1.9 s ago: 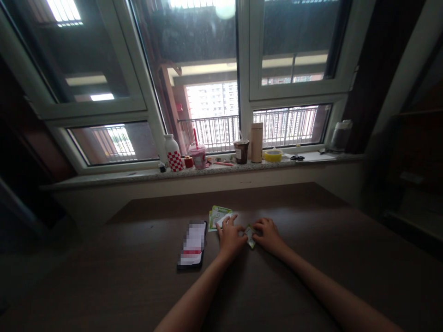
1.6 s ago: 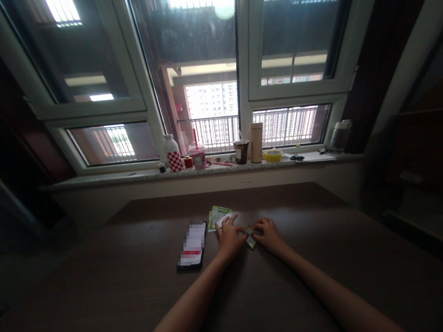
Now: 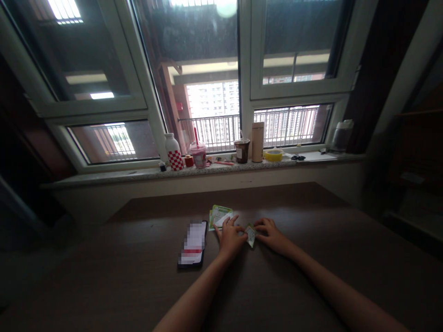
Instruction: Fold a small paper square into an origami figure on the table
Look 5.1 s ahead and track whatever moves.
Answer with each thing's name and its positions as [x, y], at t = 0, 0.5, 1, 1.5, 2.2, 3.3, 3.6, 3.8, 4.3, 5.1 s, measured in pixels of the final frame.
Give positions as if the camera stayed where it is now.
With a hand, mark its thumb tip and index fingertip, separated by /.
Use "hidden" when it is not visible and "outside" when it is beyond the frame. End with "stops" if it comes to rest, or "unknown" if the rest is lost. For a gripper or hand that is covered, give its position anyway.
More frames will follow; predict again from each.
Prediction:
left hand: [246, 234]/[248, 234] [246, 233]/[249, 234] [246, 235]/[248, 233] [252, 241]/[246, 232] [251, 242]/[246, 232] [251, 234]/[245, 236] [249, 233]/[247, 232] [248, 232]/[247, 233] [247, 230]/[246, 232] [245, 228]/[244, 229]

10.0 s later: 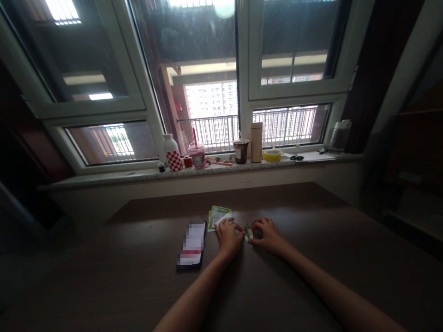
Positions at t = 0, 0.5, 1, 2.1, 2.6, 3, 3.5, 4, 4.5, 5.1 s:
right hand: [249, 241]/[251, 232] [248, 241]/[251, 232] [253, 247]/[251, 233] [252, 228]/[251, 229] [252, 229]/[252, 231] stops

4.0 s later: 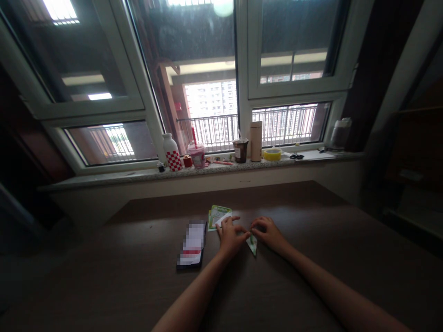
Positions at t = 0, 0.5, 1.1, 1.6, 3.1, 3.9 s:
left hand: [249, 233]/[248, 234] [248, 231]/[247, 232] [247, 231]/[246, 232] [247, 231]/[247, 231] [244, 225]/[244, 225] [247, 234]/[245, 234]

